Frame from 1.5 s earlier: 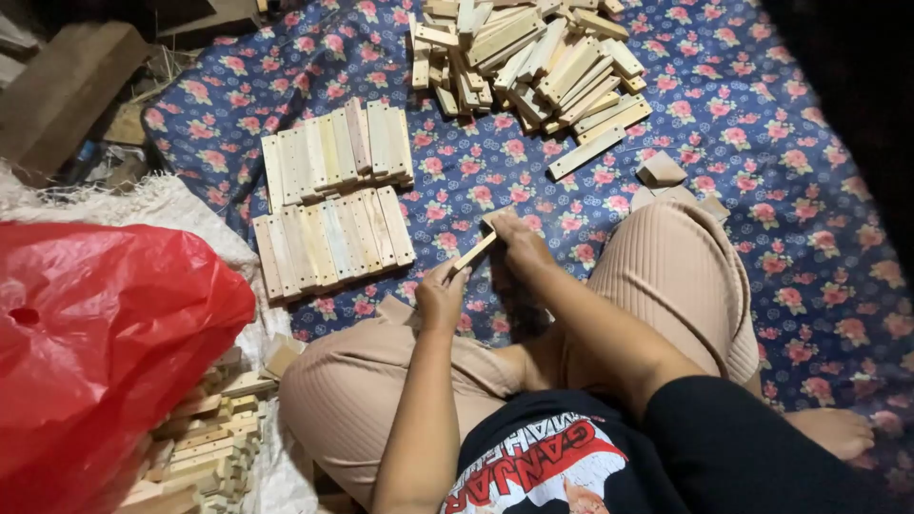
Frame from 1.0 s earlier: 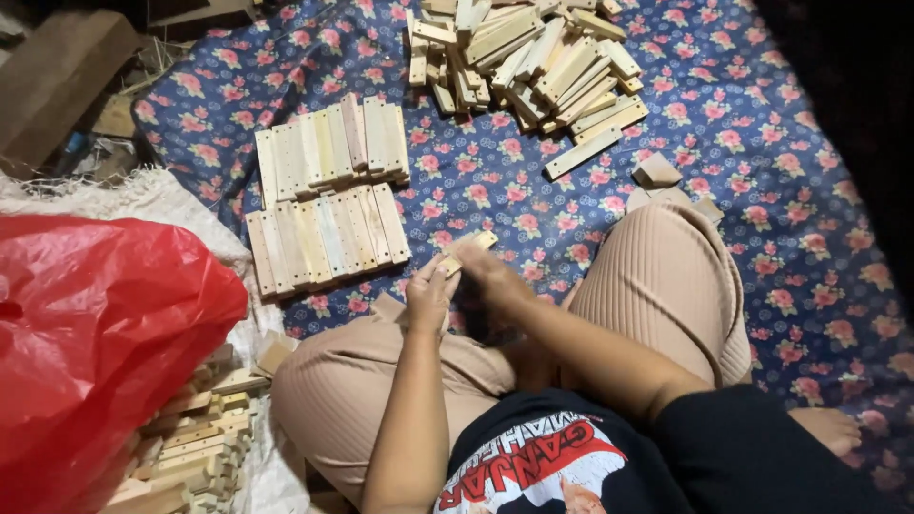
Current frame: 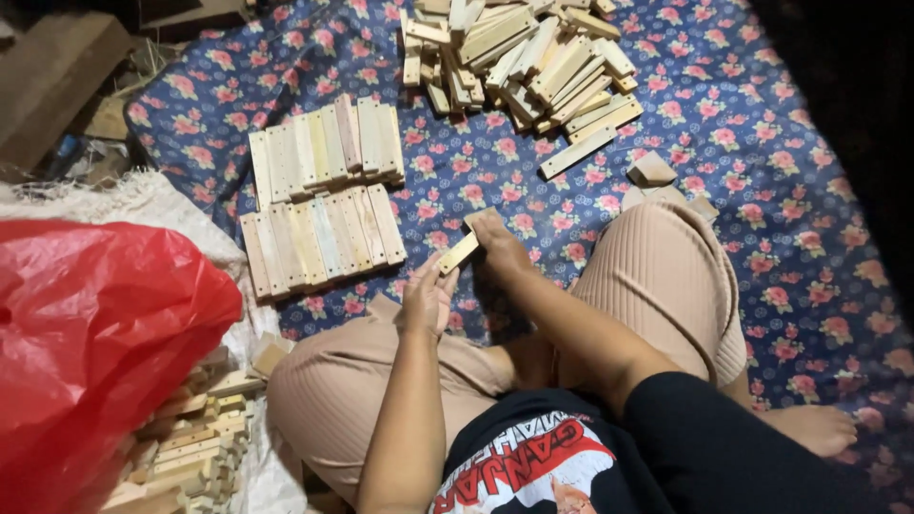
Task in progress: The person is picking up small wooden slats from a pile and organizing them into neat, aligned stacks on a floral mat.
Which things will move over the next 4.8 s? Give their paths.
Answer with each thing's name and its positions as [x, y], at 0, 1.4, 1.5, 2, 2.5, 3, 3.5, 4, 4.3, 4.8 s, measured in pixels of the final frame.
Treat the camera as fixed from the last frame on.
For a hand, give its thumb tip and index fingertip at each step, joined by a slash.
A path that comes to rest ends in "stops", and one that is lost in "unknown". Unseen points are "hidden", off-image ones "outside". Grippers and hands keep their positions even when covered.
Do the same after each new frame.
pale wooden slat with holes: [458, 253] [457, 252] [459, 247] [459, 252] [455, 252] [461, 256] [464, 250] [464, 246] [452, 259] [374, 240]
small piece of sandpaper: [481, 221] [451, 252] [442, 266] [456, 245] [473, 217] [460, 244] [449, 258] [446, 254] [467, 222] [392, 266]
left hand: [435, 264]/[437, 250] [423, 258]/[437, 260] [420, 264]/[434, 267] [421, 258]/[440, 257] [455, 269]/[445, 257] [452, 276]/[447, 266] [448, 283]/[450, 273] [447, 279]/[450, 272] [451, 277]/[443, 270] [368, 268]/[362, 268]
right hand: [478, 250]/[474, 219] [453, 263]/[449, 268] [456, 293]/[434, 273] [456, 252]/[446, 259] [482, 241]/[467, 219] [462, 277]/[455, 255] [454, 305]/[442, 262] [458, 296]/[449, 256] [480, 251]/[460, 228] [374, 250]/[388, 256]

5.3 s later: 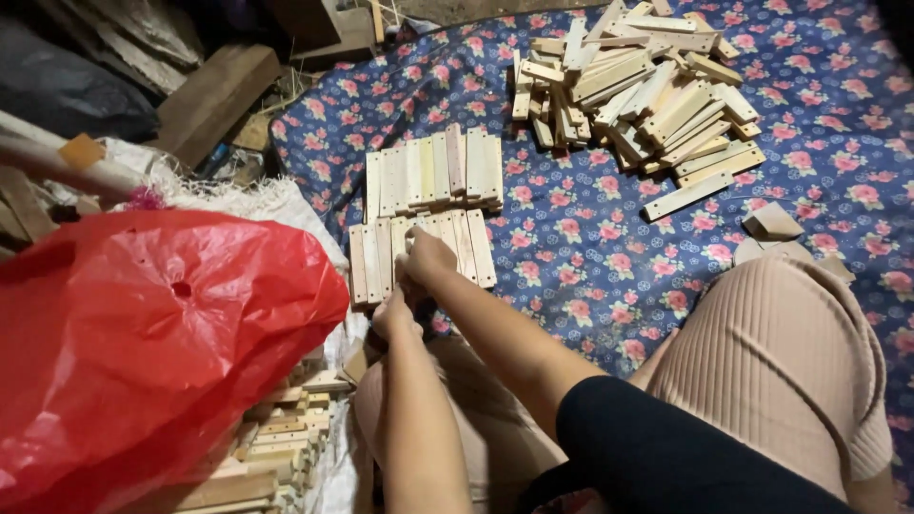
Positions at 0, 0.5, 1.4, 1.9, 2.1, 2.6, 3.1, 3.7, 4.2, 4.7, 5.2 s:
pale wooden slat with holes: [401, 257] [397, 245] [387, 237] stops
pale wooden slat with holes: [688, 196] [688, 196] [657, 167] [540, 243] [525, 262] [514, 272] [521, 268] [519, 268] [516, 268] [518, 265] [523, 265]
small piece of sandpaper: [408, 267] [426, 242] [687, 153] [571, 228] [550, 251] [545, 251] [517, 259] [527, 257] [547, 243] [554, 242] [510, 265]
left hand: [399, 281]/[390, 289] [398, 269]/[395, 277] [636, 205]/[627, 192] [527, 290]/[508, 270] [522, 298]/[504, 277] [511, 301]/[497, 284] [508, 298]/[499, 281] [510, 295]/[499, 279] [511, 296]/[499, 278] [511, 295]/[499, 277] [504, 292]/[497, 278]
right hand: [396, 258]/[408, 240] [418, 238]/[426, 212] [689, 153]/[701, 146] [588, 244]/[564, 226] [544, 293]/[541, 248] [534, 267]/[531, 254] [506, 268]/[508, 262] [533, 278]/[542, 253] [536, 248]/[545, 243] [541, 237]/[546, 236] [508, 287]/[506, 267]

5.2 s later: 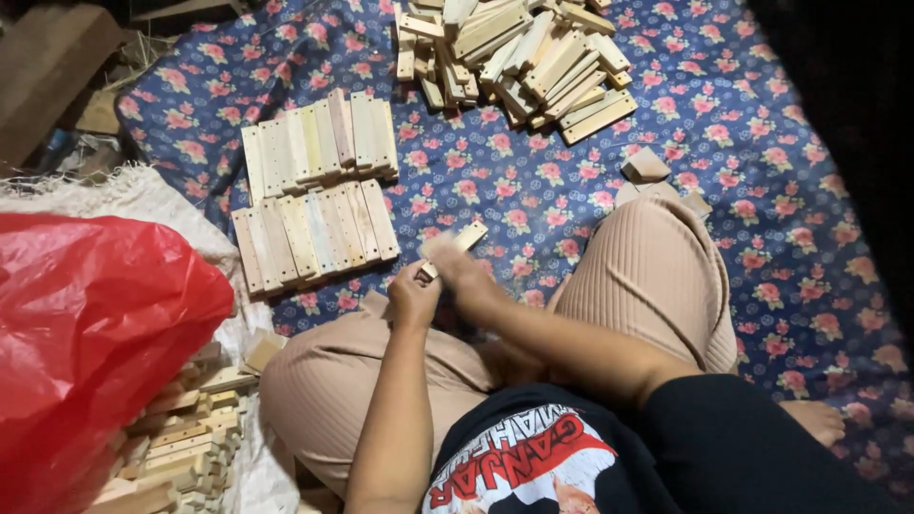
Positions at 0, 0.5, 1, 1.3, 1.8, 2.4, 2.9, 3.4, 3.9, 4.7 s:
small piece of sandpaper: [440, 250] [432, 263] [449, 241] [431, 264] [441, 250] [482, 221] [482, 219] [480, 215] [470, 219] [482, 209]
right hand: [442, 272]/[435, 252] [437, 313]/[431, 272] [454, 272]/[447, 247] [438, 321]/[428, 276] [438, 281]/[430, 259] [473, 230]/[476, 227] [482, 244]/[474, 223] [497, 247]/[477, 220] [469, 236]/[465, 220] [496, 237]/[478, 211]

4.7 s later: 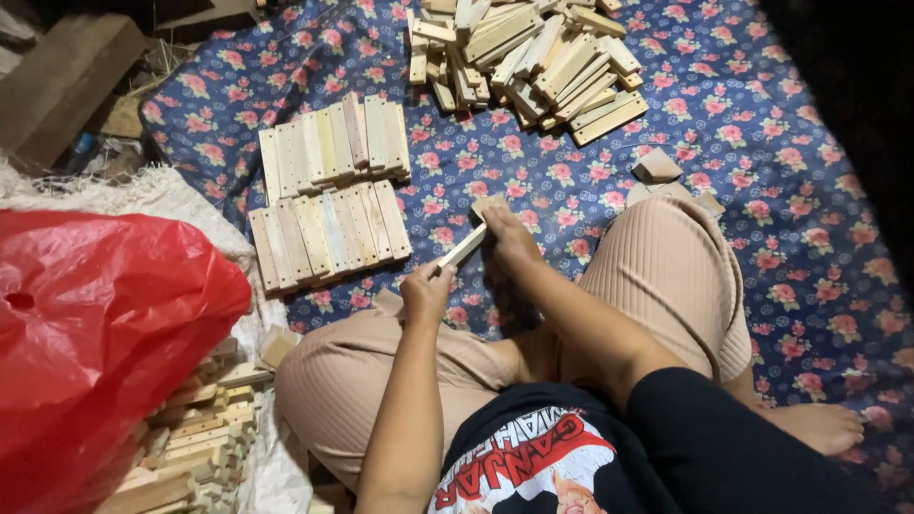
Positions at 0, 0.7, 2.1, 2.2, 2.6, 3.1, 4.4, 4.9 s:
small piece of sandpaper: [490, 208] [436, 256] [479, 220] [483, 221] [484, 219] [457, 230] [454, 237] [442, 251]
left hand: [453, 271]/[445, 263] [441, 282]/[438, 271] [431, 258]/[431, 247] [432, 257]/[433, 245] [436, 257]/[435, 245] [439, 254]/[439, 244] [439, 261]/[439, 249] [436, 264]/[437, 261]
right hand: [504, 236]/[485, 210] [452, 309]/[439, 268] [482, 261]/[475, 221] [487, 251]/[481, 223] [489, 242]/[482, 217] [451, 256]/[450, 249] [451, 248]/[453, 242] [451, 290]/[442, 255]

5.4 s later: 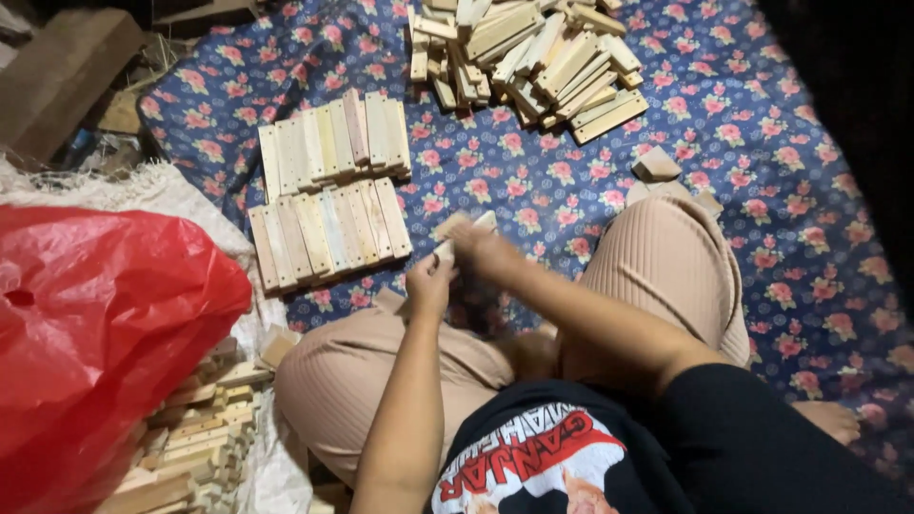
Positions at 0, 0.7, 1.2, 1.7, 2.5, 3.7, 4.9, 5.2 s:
pale wooden slat with holes: [466, 237] [470, 240] [465, 249] [466, 243] [352, 224] [328, 220] stops
tan wooden slat with holes: hidden hidden hidden hidden hidden hidden [479, 216] [463, 234]
small piece of sandpaper: [453, 227] [493, 208] [478, 217] [491, 202] [361, 244] [517, 100] [523, 194] [506, 182]
left hand: [449, 258]/[448, 251] [463, 263]/[455, 255] [467, 263]/[459, 252] [456, 262]/[455, 262] [358, 253]/[352, 258] [361, 252]/[348, 257] [477, 241]/[470, 235] [453, 259]/[440, 243]
right hand: [466, 252]/[450, 234] [510, 240]/[489, 214] [478, 229]/[463, 222] [513, 227]/[485, 200] [347, 227]/[360, 209] [509, 96]/[518, 81] [520, 166]/[528, 181] [510, 194]/[516, 189]

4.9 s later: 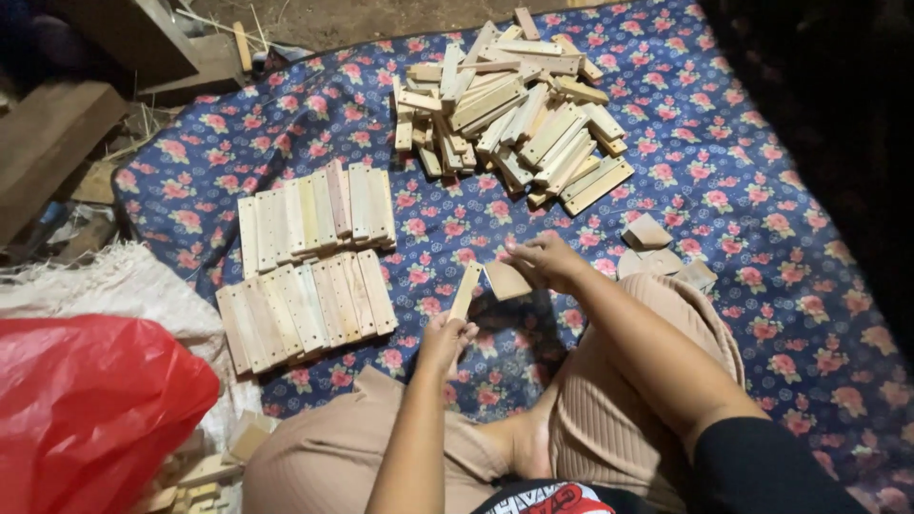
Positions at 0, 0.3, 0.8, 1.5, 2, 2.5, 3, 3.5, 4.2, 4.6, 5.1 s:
tan wooden slat with holes: [464, 294] [446, 322] [443, 324] [435, 331] [444, 322] stops
small piece of sandpaper: [507, 278] [489, 268] [417, 345] [456, 302] [443, 307] [422, 333] [419, 332] [444, 306] [421, 321] [423, 323] [417, 336]
left hand: [463, 321]/[456, 313] [437, 350]/[423, 331] [422, 361]/[423, 350] [434, 354]/[419, 338] [434, 352]/[420, 336] [424, 354]/[425, 352] [428, 350]/[420, 340] [435, 348]/[419, 332] [429, 348]/[425, 338] [430, 351]/[424, 338] [418, 352]/[418, 349]
right hand: [503, 252]/[512, 265] [493, 279]/[499, 275] [429, 378]/[406, 353] [454, 325]/[444, 299] [447, 338]/[435, 312] [428, 394]/[422, 341] [432, 381]/[421, 340] [450, 342]/[441, 312] [433, 377]/[424, 331] [441, 359]/[419, 332] [436, 387]/[421, 346]

